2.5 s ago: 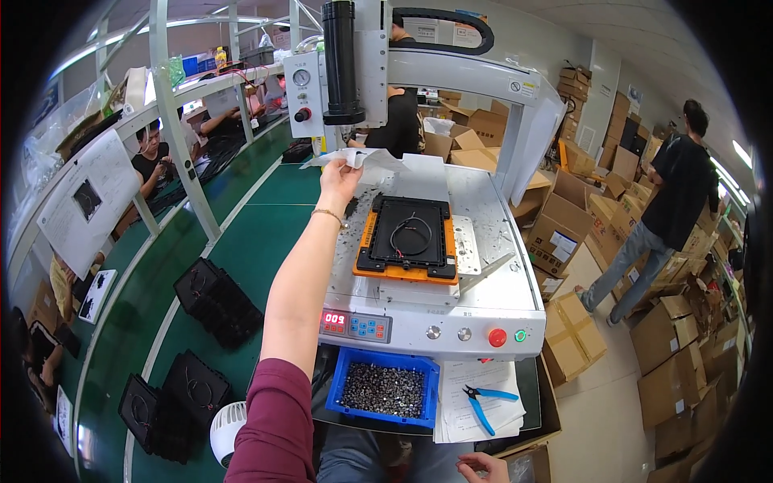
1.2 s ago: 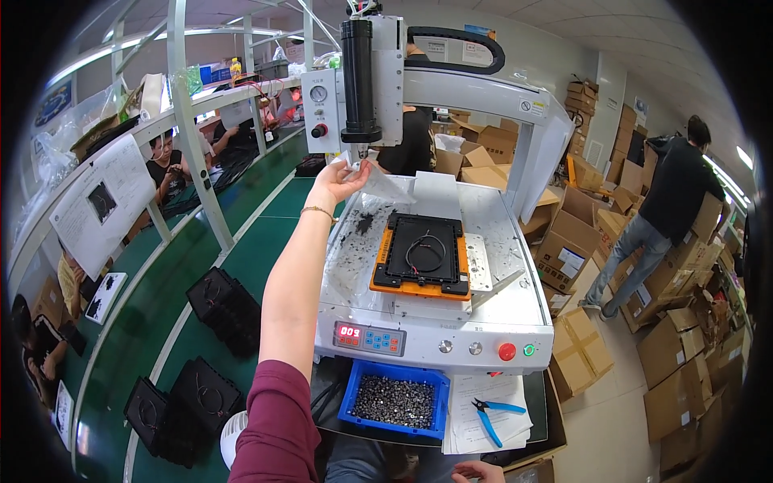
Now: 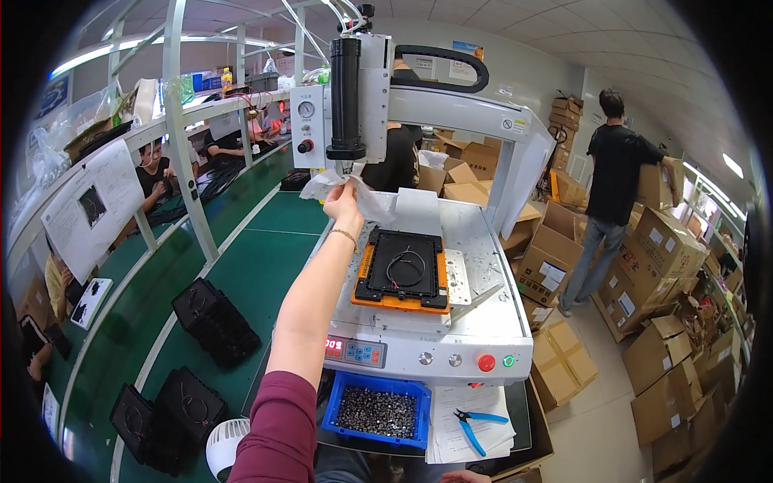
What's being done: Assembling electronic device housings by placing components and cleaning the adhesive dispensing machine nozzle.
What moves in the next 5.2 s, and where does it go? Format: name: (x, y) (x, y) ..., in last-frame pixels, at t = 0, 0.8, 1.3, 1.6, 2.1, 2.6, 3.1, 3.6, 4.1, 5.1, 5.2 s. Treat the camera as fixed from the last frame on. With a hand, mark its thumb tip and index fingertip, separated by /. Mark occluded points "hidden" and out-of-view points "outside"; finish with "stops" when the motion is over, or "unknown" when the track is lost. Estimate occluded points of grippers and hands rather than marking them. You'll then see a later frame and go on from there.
white paper sheet with black glue stains: (353, 190) (344, 183) (354, 189) (354, 187) (356, 196) (347, 183) (339, 175) (343, 182) (335, 194) (261, 213) (198, 244)
left hand: (352, 177)/(348, 180) (352, 180)/(352, 182) (353, 179)/(351, 180) (353, 180)/(351, 181) (357, 186)/(352, 186) (351, 179)/(348, 179) (347, 179)/(349, 180) (349, 181)/(344, 182) (344, 192)/(339, 191) (253, 200)/(250, 194) (199, 236)/(200, 231)
right hand: outside/(444, 476) outside/(442, 478) outside/(446, 479) outside/(444, 480) outside/(445, 480) outside/(444, 479) outside/(442, 478) outside/(445, 481) outside outside outside

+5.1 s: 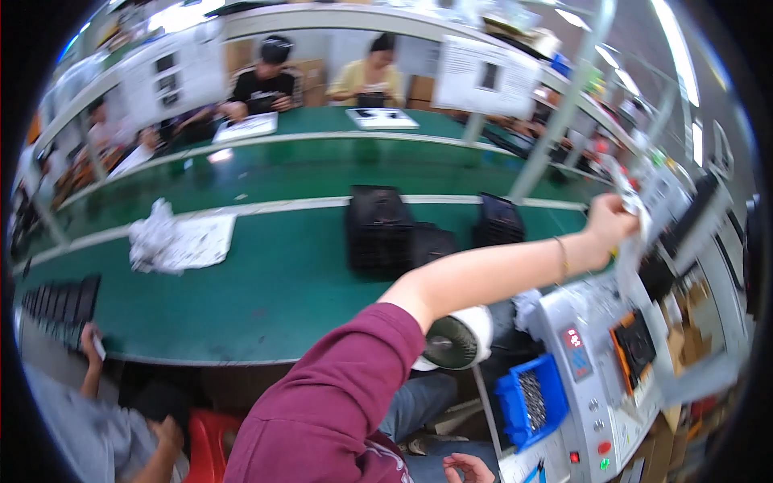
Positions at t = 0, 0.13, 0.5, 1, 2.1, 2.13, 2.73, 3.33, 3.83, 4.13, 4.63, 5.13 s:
white paper sheet with black glue stains: (635, 229) (625, 210) (507, 234) (440, 285) (551, 320) (556, 319) (583, 331) (592, 289) (599, 252) (588, 251) (583, 260) (582, 259)
small blade with taped handle: hidden hidden hidden hidden (332, 270) (372, 306) (570, 338) (664, 355) (664, 290) (658, 265) stops
left hand: (639, 219)/(639, 214) (633, 210)/(632, 206) (506, 300)/(511, 268) (431, 344)/(433, 314) (329, 274)/(329, 274) (386, 325)/(383, 326) (554, 356)/(560, 340) (576, 289)/(587, 275) (589, 256)/(596, 246) (576, 257)/(583, 247) (570, 265)/(577, 255) (569, 261)/(576, 252)
right hand: (446, 469)/(453, 456) (430, 460)/(434, 448) (446, 413)/(434, 397) (486, 363)/(489, 336) (558, 357)/(580, 334) (559, 354)/(582, 331) (527, 401)/(502, 413) (654, 357)/(655, 350) (669, 292)/(668, 290) (663, 271)/(662, 268) (660, 269)/(659, 268) (659, 278)/(657, 269)

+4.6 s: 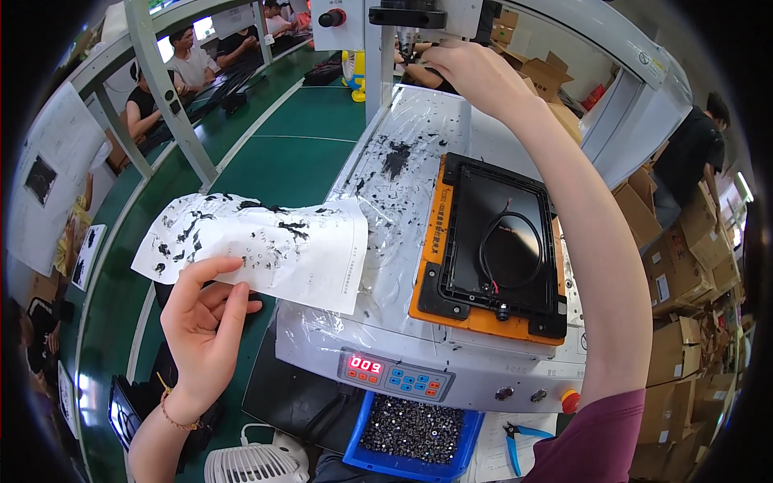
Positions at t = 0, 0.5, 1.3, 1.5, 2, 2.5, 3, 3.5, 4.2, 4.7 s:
white paper sheet with black glue stains: (256, 245) (252, 247) (249, 250) (248, 253) (232, 259) (229, 377) (181, 478) outside outside outside
small blade with taped handle: (419, 63) (422, 68) (417, 66) (418, 87) (457, 89) (404, 478) outside (367, 477) outside outside
left hand: (240, 290)/(234, 260) (234, 289)/(228, 259) (234, 296)/(226, 266) (229, 300)/(219, 270) (217, 298)/(202, 266) (292, 428)/(231, 408) outside outside outside outside
right hand: (439, 61)/(435, 60) (450, 73)/(434, 65) (442, 68)/(429, 62) (432, 88)/(425, 83) (444, 116)/(428, 110) outside outside outside outside outside

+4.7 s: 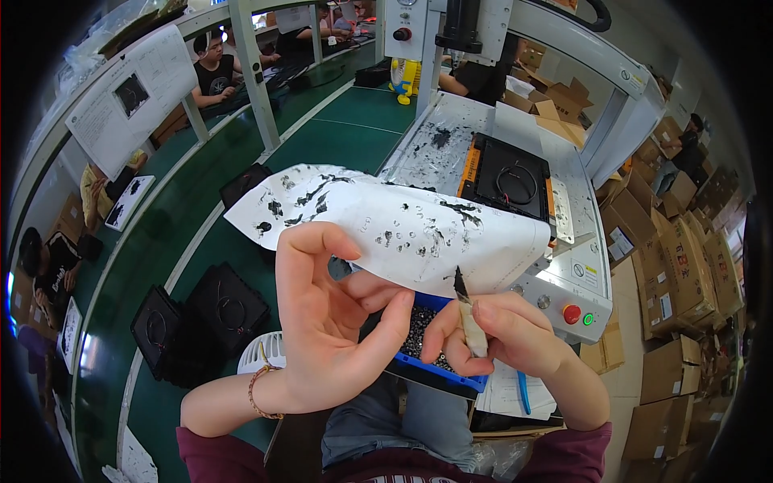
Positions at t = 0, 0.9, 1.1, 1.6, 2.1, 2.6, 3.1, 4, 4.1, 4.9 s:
white paper sheet with black glue stains: (389, 226) (393, 202) (399, 209) (393, 206) (344, 205) (365, 221) (343, 223) (280, 208) (264, 181) (348, 258)
small blade with taped handle: (469, 314) (457, 316) (457, 319) (445, 340) (458, 316) (443, 324) (426, 332) (421, 328) (441, 353) (430, 360)
left hand: (402, 297)/(353, 243) (413, 310)/(358, 253) (413, 312)/(360, 252) (418, 319)/(354, 254) (378, 271)/(306, 215) (401, 334)/(318, 270) (400, 325)/(315, 293) (367, 301)/(327, 314) (312, 265)/(240, 239) (390, 362)/(303, 298)
right hand: (478, 298)/(427, 352) (470, 295)/(462, 355) (471, 300)/(471, 354) (440, 302)/(416, 349) (460, 321)/(450, 344) (436, 343)/(433, 340) (419, 348)/(429, 337) (418, 352)/(425, 341) (427, 364)/(434, 355) (423, 374)/(420, 371)

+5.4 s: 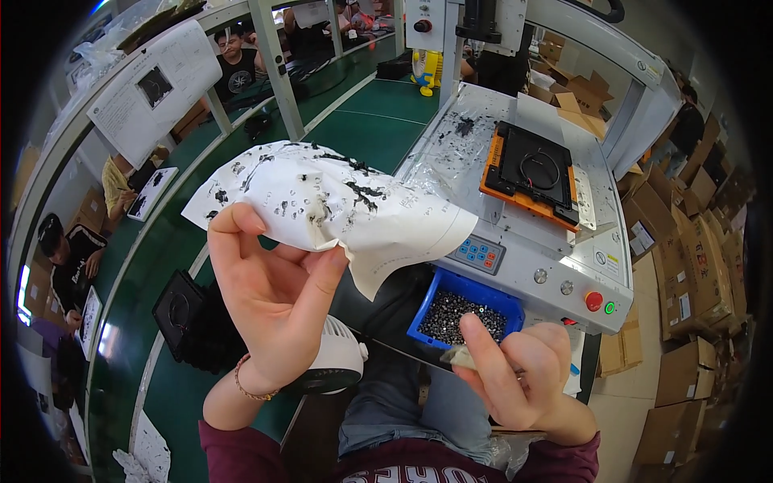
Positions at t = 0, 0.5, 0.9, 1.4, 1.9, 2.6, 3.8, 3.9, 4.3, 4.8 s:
white paper sheet with black glue stains: (326, 203) (226, 191) (119, 225) (110, 323) (249, 298) (512, 318) (478, 296) (476, 290) (489, 295) (487, 355)
small blade with taped handle: (460, 356) (422, 392) hidden hidden hidden hidden hidden hidden hidden hidden
left hand: (337, 257)/(260, 213) (290, 228)/(221, 198) (199, 250)/(118, 243) (164, 354)/(118, 348) (356, 389)/(262, 408) (406, 229)/(464, 241) (386, 261)/(410, 263) (384, 269)/(406, 266) (391, 317)/(417, 291) (432, 333)/(445, 296)
right hand: (454, 364)/(467, 326) (430, 392)/(407, 369) (224, 459)/(217, 454) (218, 467)/(205, 456) (424, 355)/(408, 316) (620, 226)/(604, 198) (563, 293)/(547, 281) (555, 303)/(542, 291) (574, 310)/(563, 302) (575, 328)/(563, 314)

